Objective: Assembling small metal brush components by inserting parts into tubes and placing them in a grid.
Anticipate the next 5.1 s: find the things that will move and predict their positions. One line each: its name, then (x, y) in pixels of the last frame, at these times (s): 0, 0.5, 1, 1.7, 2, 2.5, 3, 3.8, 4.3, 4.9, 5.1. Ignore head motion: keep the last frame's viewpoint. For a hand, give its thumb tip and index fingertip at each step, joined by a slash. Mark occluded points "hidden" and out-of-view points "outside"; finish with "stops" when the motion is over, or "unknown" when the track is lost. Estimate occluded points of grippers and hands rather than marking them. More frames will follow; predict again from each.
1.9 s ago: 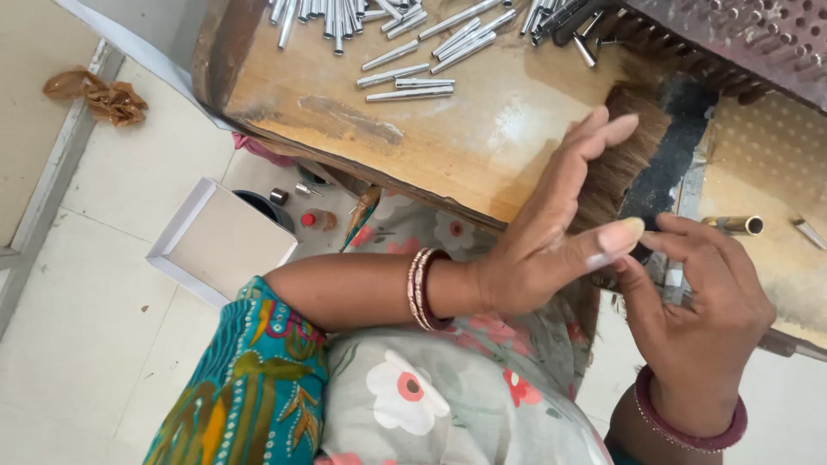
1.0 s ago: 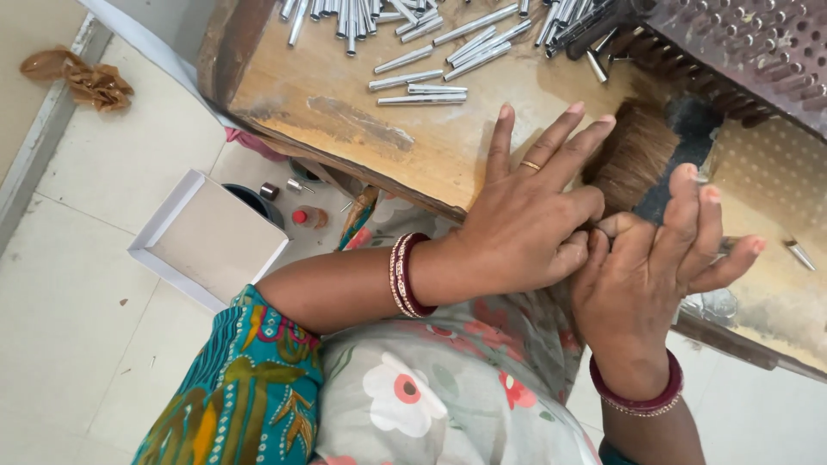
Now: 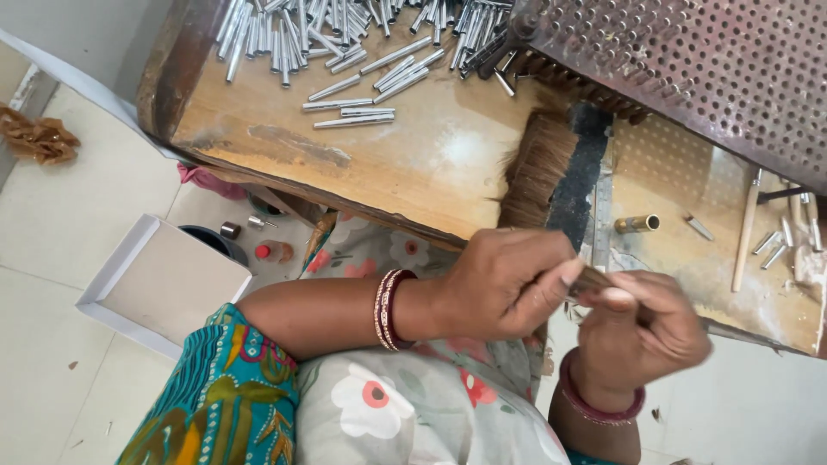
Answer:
brass tube: (636, 223) (636, 223) (636, 223) (636, 223) (636, 223) (645, 231) (647, 241) (632, 233) stops
small silver ferrule tube: (504, 84) (504, 84) (504, 84) (504, 84) (504, 84) (504, 84) (504, 84) (504, 84) (504, 84) (504, 84) (518, 116)
tuft of brown bristles: (591, 279) (599, 267) hidden hidden hidden hidden hidden (659, 233) (649, 274) (627, 277) (679, 292)
left hand: (578, 268)/(566, 272) (596, 279)/(573, 285) (638, 242)/(703, 172) (648, 261)/(714, 164) (602, 151)/(580, 81) (542, 142)/(537, 88) (506, 149)/(514, 149) (584, 216)/(578, 189) (634, 267)/(619, 267) (595, 244)/(596, 232) (533, 120)/(525, 120)
right hand: (619, 287)/(620, 278) (601, 287)/(608, 275) (682, 222)/(673, 234) (618, 262)/(691, 198) (630, 238)/(703, 200) (627, 232)/(648, 236) (610, 231)/(637, 243) (670, 233)/(670, 242) (683, 296)/(661, 283) (653, 289)/(659, 282) (708, 299)/(708, 286)

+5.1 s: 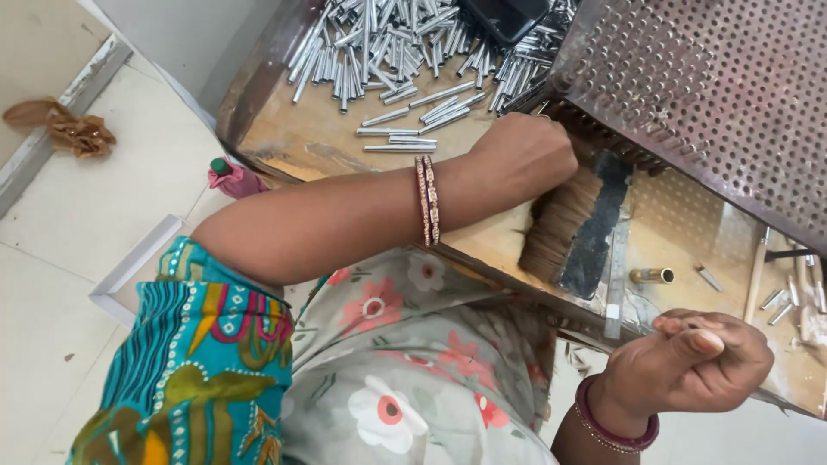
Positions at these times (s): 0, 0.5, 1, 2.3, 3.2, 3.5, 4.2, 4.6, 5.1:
thin wooden-handled brush: (756, 279) (756, 279) (756, 279) (756, 279) (756, 279) (737, 290) (606, 307) (666, 274) (667, 270)
small silver ferrule tube: (547, 154) (574, 222) (605, 300) (597, 303) (551, 219) (549, 210) (579, 244) (591, 280) (602, 324)
tuft of brown bristles: (682, 329) (663, 307) (626, 315) (627, 324) hidden hidden hidden (588, 267) hidden
left hand: (552, 161)/(544, 161) (515, 173)/(531, 148) (572, 298)/(596, 283) (581, 313)/(595, 293) (552, 236)/(549, 227) (550, 228)/(552, 224) (578, 260)/(571, 264) (594, 298)/(572, 296) (594, 307)/(593, 302)
right hand: (711, 337)/(709, 327) (678, 320)/(678, 314) (648, 329)/(631, 317) (621, 334)/(654, 301) (734, 282)/(745, 282) (710, 334)/(721, 344) (618, 333)/(627, 333) (650, 320)/(671, 311) (597, 342)/(604, 326)

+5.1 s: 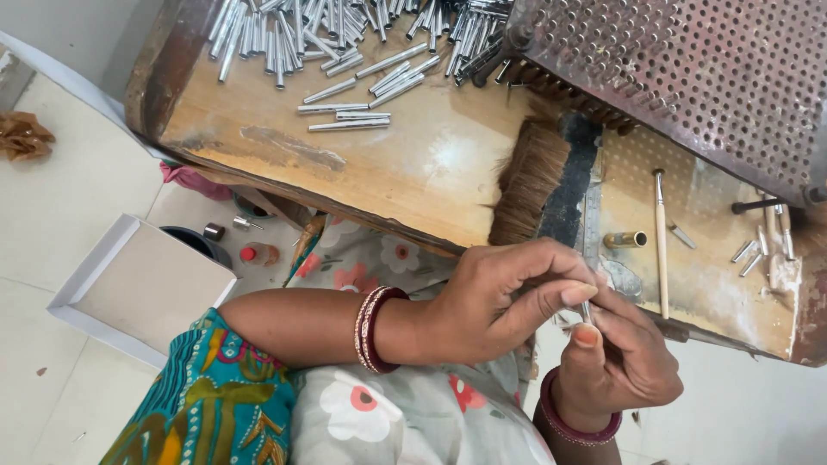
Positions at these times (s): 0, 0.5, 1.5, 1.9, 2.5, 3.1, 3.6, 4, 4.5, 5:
small silver ferrule tube: (585, 311) (560, 319) (598, 303) (592, 295) (749, 81) stops
tuft of brown bristles: hidden hidden (598, 280) (591, 274) (733, 56) stops
tuft of brown bristles: hidden hidden hidden hidden hidden hidden (545, 242) (596, 253) (669, 269) hidden
left hand: (576, 292)/(576, 285) (573, 283)/(566, 294) (530, 347)/(519, 325) (530, 334)/(520, 326) (507, 228)/(509, 178) (504, 243)/(517, 201) (507, 248)/(507, 238) (575, 280)/(554, 276) (596, 243)/(583, 229) (636, 255)/(688, 197)
right hand: (583, 326)/(592, 305) (575, 331)/(581, 313) (600, 338)/(605, 334) (596, 336)/(599, 333) (708, 205)/(708, 194) (523, 244)/(534, 245) (561, 245)/(574, 250) (587, 280)/(609, 298) (696, 299)/(696, 287) (663, 245)/(659, 254)

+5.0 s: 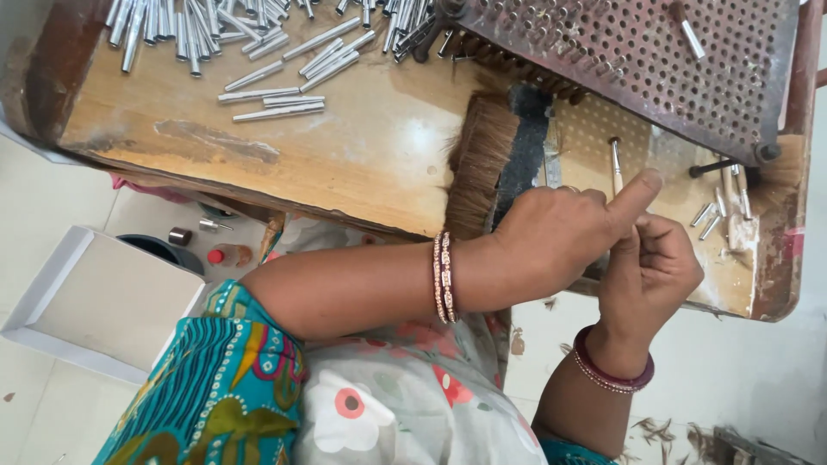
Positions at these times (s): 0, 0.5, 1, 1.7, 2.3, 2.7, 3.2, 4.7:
brass tube: (590, 216) (590, 216) (590, 216) (610, 220) (593, 213) (592, 220) stops
tuft of brown bristles: hidden hidden hidden hidden hidden (625, 262) (592, 252) (583, 294)
left hand: (604, 232)/(651, 170) (602, 224)/(663, 160) (601, 208)/(652, 131) (485, 160)/(469, 148) (477, 165)/(466, 156) (579, 250)/(586, 213) (586, 268)/(568, 271) (534, 291)/(547, 272)
right hand: (630, 220)/(627, 230) (622, 218)/(626, 233) (610, 239)/(680, 200) (577, 211)/(602, 219) (611, 205)/(619, 208) (669, 282)/(647, 279) (596, 287)/(595, 262) (614, 306)/(596, 291)

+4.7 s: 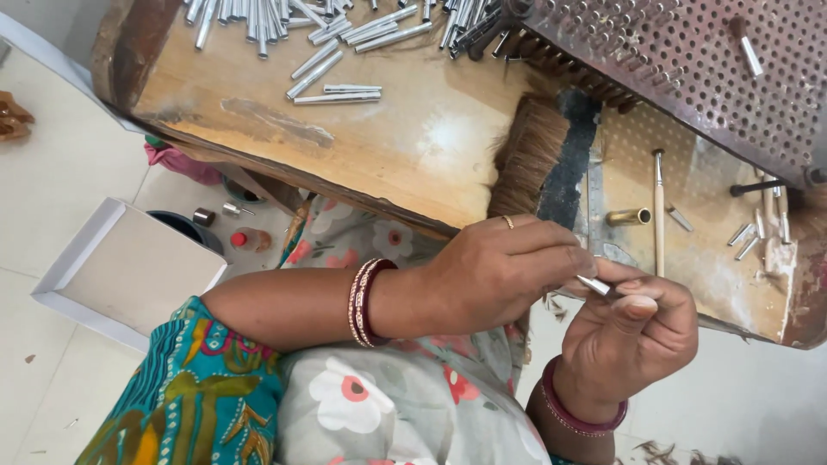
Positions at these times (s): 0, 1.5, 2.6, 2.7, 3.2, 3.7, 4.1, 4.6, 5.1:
thin wooden-handled brush: (659, 218) (659, 218) (659, 218) (657, 224) (493, 342) (454, 259) (455, 262) (608, 320) (579, 272)
small silver ferrule tube: (593, 284) (582, 294) hidden hidden hidden hidden hidden (581, 261) (540, 182)
left hand: (568, 287)/(584, 269) (568, 303)/(580, 281) (548, 237)/(552, 221) (532, 210)/(539, 186) (494, 165)/(491, 130) (485, 143)/(483, 114) (494, 150)/(488, 121) (569, 277)/(578, 254) (537, 197)/(528, 201)
right hand: (646, 309)/(626, 294) (583, 388)/(682, 291) (657, 259)/(667, 256) (654, 246)/(677, 246) (491, 332)/(488, 304) (482, 268)/(477, 245) (479, 275)/(470, 264) (568, 263)/(595, 261) (583, 284)/(597, 274)

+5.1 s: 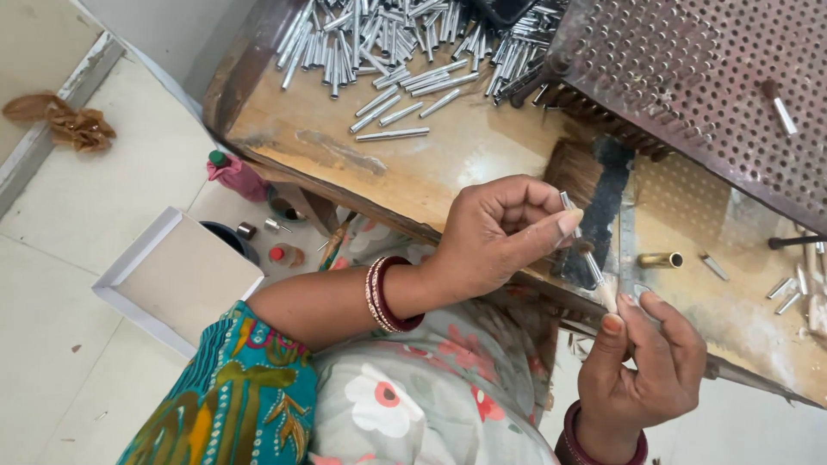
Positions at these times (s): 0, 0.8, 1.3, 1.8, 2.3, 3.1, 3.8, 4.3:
thin wooden-handled brush: (607, 296) (681, 245) stops
small silver ferrule tube: (570, 211) (590, 257) (601, 316) (597, 326) (600, 323) (618, 342) (739, 132) hidden
tuft of brown bristles: hidden (585, 242) (594, 260) (604, 278) (613, 296) (617, 323) hidden hidden
left hand: (567, 224)/(559, 228) (584, 268)/(568, 268) (594, 292)/(597, 283) (590, 291)/(585, 300) (597, 317)/(599, 327) (540, 351)/(535, 348) (555, 262)/(571, 224) (594, 283)/(584, 197)
right hand: (611, 309)/(625, 301) (691, 288)/(704, 283) (591, 332)/(597, 316) (590, 346)/(597, 331) (582, 357)/(604, 344) (624, 352)/(627, 350) (743, 230)/(735, 226) (581, 280)/(602, 269)

